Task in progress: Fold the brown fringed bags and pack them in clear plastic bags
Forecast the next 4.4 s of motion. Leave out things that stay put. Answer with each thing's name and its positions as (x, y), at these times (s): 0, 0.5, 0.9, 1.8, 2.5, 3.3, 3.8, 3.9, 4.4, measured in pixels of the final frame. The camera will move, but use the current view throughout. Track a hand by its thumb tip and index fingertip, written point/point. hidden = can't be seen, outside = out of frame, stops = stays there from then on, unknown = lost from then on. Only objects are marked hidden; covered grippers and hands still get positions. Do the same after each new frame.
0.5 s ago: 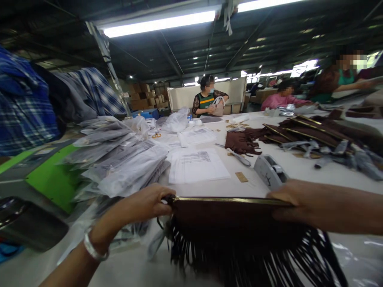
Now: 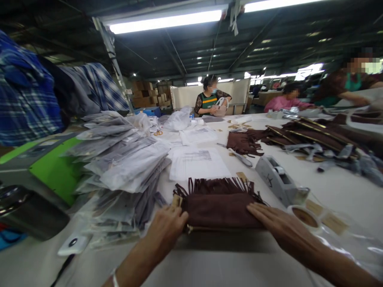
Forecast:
brown fringed bag: (219, 209) (221, 223) (229, 222) (229, 226) (221, 225) (221, 223) (218, 223) (221, 223) (218, 218)
left hand: (180, 219)/(183, 221) (189, 271)/(186, 242) (185, 241)/(178, 235) (177, 284)/(172, 270) outside outside/(183, 286) (165, 273)/(164, 271) (167, 254)/(169, 251) (174, 239)/(170, 223)
right hand: (274, 219)/(248, 209) (232, 237)/(219, 214) (199, 232)/(191, 211) (185, 233)/(181, 231) (184, 240)/(176, 240) (182, 229)/(179, 234) (206, 214)/(202, 201) (207, 222)/(203, 207) (184, 221)/(172, 199)

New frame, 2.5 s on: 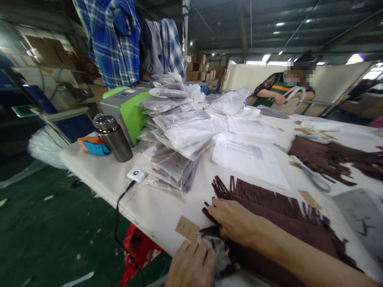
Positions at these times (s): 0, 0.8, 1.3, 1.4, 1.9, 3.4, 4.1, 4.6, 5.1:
brown fringed bag: (275, 235) (273, 233) (269, 230) (270, 232) (264, 224) (287, 247) (301, 255) stops
left hand: (209, 257)/(210, 257) (207, 258)/(211, 256) (198, 236)/(199, 234) (203, 222)/(204, 221) (211, 214)/(209, 198) (221, 205)/(226, 192) (288, 247)/(284, 217) (238, 216)/(244, 213) (248, 206)/(245, 192)
right hand: (221, 221)/(212, 216) (222, 211)/(218, 214) (252, 212)/(247, 197) (250, 220)/(245, 202) (222, 204)/(212, 179) (290, 239)/(278, 236) (290, 239)/(278, 233) (293, 238)/(281, 235) (292, 238)/(283, 236)

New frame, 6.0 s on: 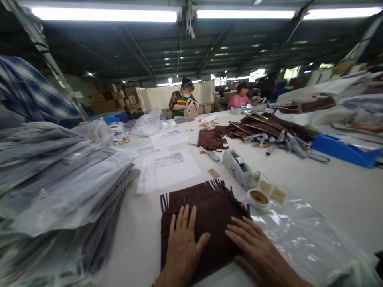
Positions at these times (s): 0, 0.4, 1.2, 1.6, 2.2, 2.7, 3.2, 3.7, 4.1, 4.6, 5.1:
brown fringed bag: (203, 229) (183, 229) (182, 223) (182, 218) (183, 215) (177, 224) (175, 232) (177, 234) (178, 232) (181, 226) (184, 224)
left hand: (201, 232)/(195, 209) (175, 231)/(172, 210) (177, 235)/(172, 210) (178, 236)/(172, 210) (179, 241)/(172, 214) (182, 236)/(173, 210) (180, 234)/(172, 210) unknown
right hand: (242, 255)/(227, 236) (213, 244)/(206, 233) (217, 212)/(215, 215) (227, 198)/(212, 213) (212, 177)/(200, 183) (182, 229)/(179, 206) (201, 217)/(195, 209) (203, 228)/(199, 230) (197, 206)/(193, 191) (190, 241)/(186, 214) (208, 194)/(202, 190)

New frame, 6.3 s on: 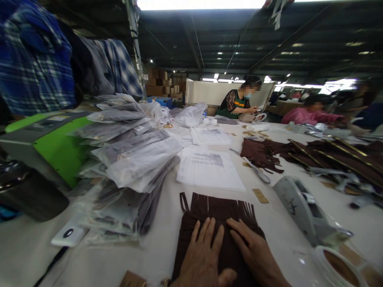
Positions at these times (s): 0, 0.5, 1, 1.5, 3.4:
brown fringed bag: (218, 243) (220, 241) (218, 235) (222, 227) (227, 258)
left hand: (231, 274)/(224, 228) (180, 202)/(179, 213) (198, 196)/(190, 202) (207, 196)/(210, 197) (208, 274)/(227, 265)
right hand: (234, 232)/(227, 223) (218, 253)/(213, 225) (249, 225)/(242, 213) (254, 202)/(251, 212) unknown

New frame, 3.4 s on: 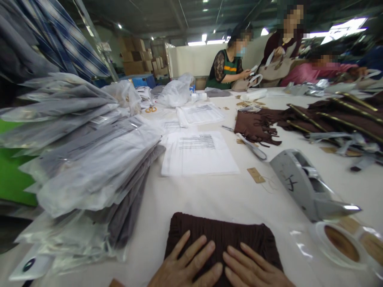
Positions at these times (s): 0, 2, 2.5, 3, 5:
brown fringed bag: (220, 251) (212, 211) (212, 211) hidden (227, 256)

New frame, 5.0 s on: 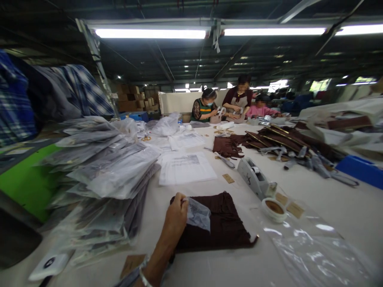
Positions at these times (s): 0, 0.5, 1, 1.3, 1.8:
left hand: (186, 200)/(188, 203) (194, 200)/(191, 203) (189, 198)/(187, 201) (192, 201)/(191, 202) (201, 213)/(207, 212)

